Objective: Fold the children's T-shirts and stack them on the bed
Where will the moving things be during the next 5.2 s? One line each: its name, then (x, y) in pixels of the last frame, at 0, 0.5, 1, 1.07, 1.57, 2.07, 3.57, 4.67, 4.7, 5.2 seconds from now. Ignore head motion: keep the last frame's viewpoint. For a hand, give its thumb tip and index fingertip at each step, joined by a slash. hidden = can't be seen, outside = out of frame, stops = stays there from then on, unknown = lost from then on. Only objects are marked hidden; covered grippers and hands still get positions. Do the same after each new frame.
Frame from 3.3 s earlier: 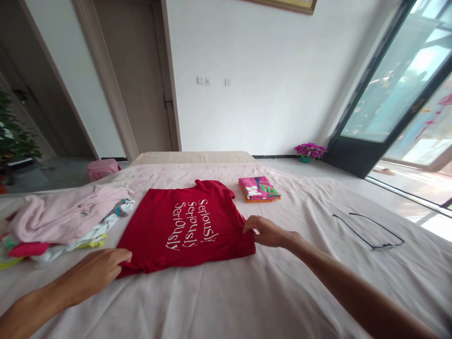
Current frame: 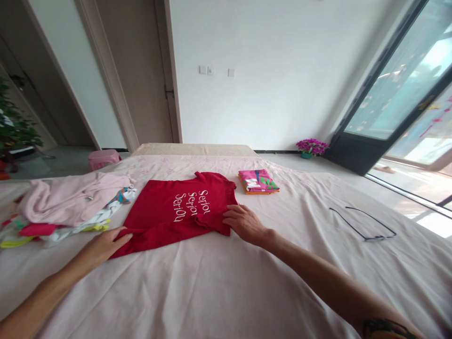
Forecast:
red children's T-shirt with white lettering: (179, 212) (184, 209) (185, 204) (183, 204) (185, 201) (188, 213) stops
right hand: (231, 224)/(221, 224) (230, 180)/(226, 184) (237, 198)/(242, 191) (239, 207)/(244, 198) (258, 210)/(250, 206) (252, 207)/(252, 210) (210, 217)/(209, 202) (217, 181)/(214, 178) (216, 182)/(213, 178) (240, 196)/(239, 198)

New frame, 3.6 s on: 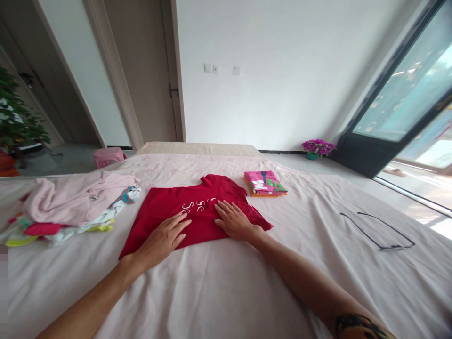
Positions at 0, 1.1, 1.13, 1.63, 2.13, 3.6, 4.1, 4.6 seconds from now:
left hand: (183, 234)/(192, 222) (168, 234)/(172, 216) (168, 234)/(172, 216) (165, 230)/(167, 216) (146, 243)/(143, 236) unknown
right hand: (216, 220)/(215, 204) (222, 182)/(219, 179) (222, 183)/(218, 179) (247, 198)/(245, 200) (263, 216)/(264, 220) (266, 220)/(268, 224) (263, 221)/(265, 226) (264, 224)/(269, 229)

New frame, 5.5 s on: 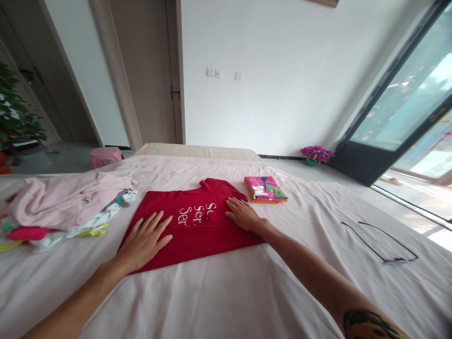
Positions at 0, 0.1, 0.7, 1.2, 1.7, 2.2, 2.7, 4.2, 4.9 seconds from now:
red children's T-shirt with white lettering: (194, 223) (194, 224) (193, 225) (191, 232) (190, 235) (192, 235) stops
left hand: (168, 236)/(171, 218) (169, 236)/(171, 218) (170, 235)/(172, 217) (148, 217)/(151, 200) (148, 207)/(153, 206) (143, 216)/(160, 213) (129, 233)/(134, 227) (204, 232)/(211, 233) (126, 237)/(133, 235)
right hand: (227, 212)/(225, 202) (230, 202)/(228, 200) (223, 185)/(221, 183) (245, 225)/(234, 229) (243, 227)/(231, 227) (249, 208)/(235, 206) (260, 217)/(251, 215) (259, 220)/(250, 225) (252, 228)/(243, 228)

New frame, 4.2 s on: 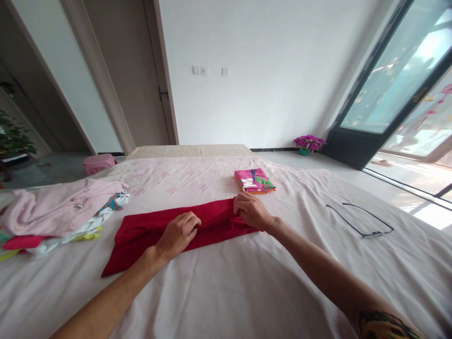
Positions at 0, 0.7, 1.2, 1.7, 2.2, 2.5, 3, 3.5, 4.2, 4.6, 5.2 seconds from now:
left hand: (193, 225)/(199, 225) (118, 237)/(125, 234) (115, 256)/(123, 254) (199, 233)/(202, 218) (200, 236)/(201, 215) (191, 239)/(193, 219) (158, 233)/(159, 217) (124, 252)/(130, 238) (126, 237)/(139, 230) (162, 238)/(166, 220) (128, 242)/(124, 230)
right hand: (244, 210)/(236, 215) (239, 218)/(230, 219) (253, 234)/(240, 232) (243, 199)/(240, 198) (223, 215)/(224, 199) (228, 217)/(228, 203) (208, 227)/(208, 209) (226, 217)/(227, 203) stops

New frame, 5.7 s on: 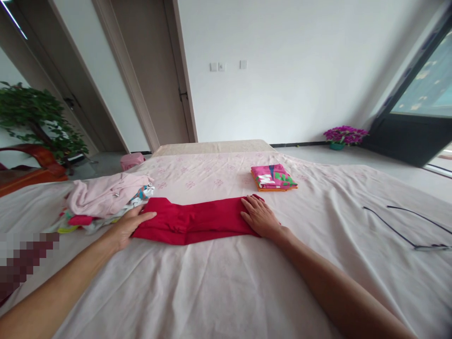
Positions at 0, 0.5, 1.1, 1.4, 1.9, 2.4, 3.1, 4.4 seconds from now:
red children's T-shirt with white lettering: (199, 220) (224, 217) (231, 217) (232, 218) (229, 219) (199, 222) (212, 222) (227, 221)
left hand: (160, 212)/(160, 204) (214, 204)/(209, 194) (222, 205)/(224, 197) (229, 218)/(229, 206) (204, 213)/(204, 211) (180, 216)/(180, 209) (207, 200)/(203, 188) (237, 227)/(234, 210)
right hand: (242, 212)/(242, 200) (242, 212)/(242, 200) (242, 213)/(242, 200) (242, 213)/(242, 200) (262, 192)/(256, 195) (223, 224)/(217, 223) (216, 224)/(209, 225) (243, 217)/(239, 205)

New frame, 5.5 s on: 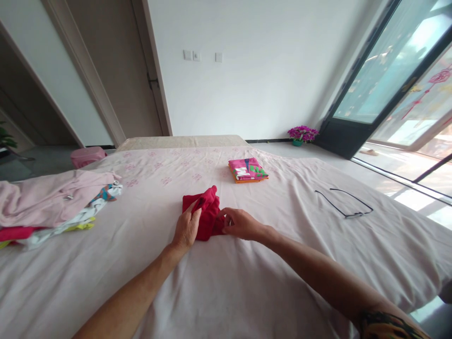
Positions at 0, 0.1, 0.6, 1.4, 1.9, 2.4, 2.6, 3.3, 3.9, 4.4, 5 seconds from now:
left hand: (202, 206)/(208, 201) (202, 206)/(207, 203) (199, 204)/(205, 205) (209, 219)/(212, 201) (216, 226)/(217, 213) (204, 208)/(204, 198) (201, 210)/(203, 198) (184, 233)/(190, 223) (186, 233)/(189, 227) (189, 234)/(198, 228) (198, 231)/(203, 215)
right hand: (227, 229)/(219, 218) (228, 223)/(219, 216) (220, 230)/(205, 227) (215, 216)/(212, 217) (215, 208)/(210, 193) (208, 208)/(206, 195) (211, 208)/(210, 196) (197, 237)/(190, 221) (194, 231)/(194, 224) (208, 230)/(199, 220) (215, 207)/(214, 197)

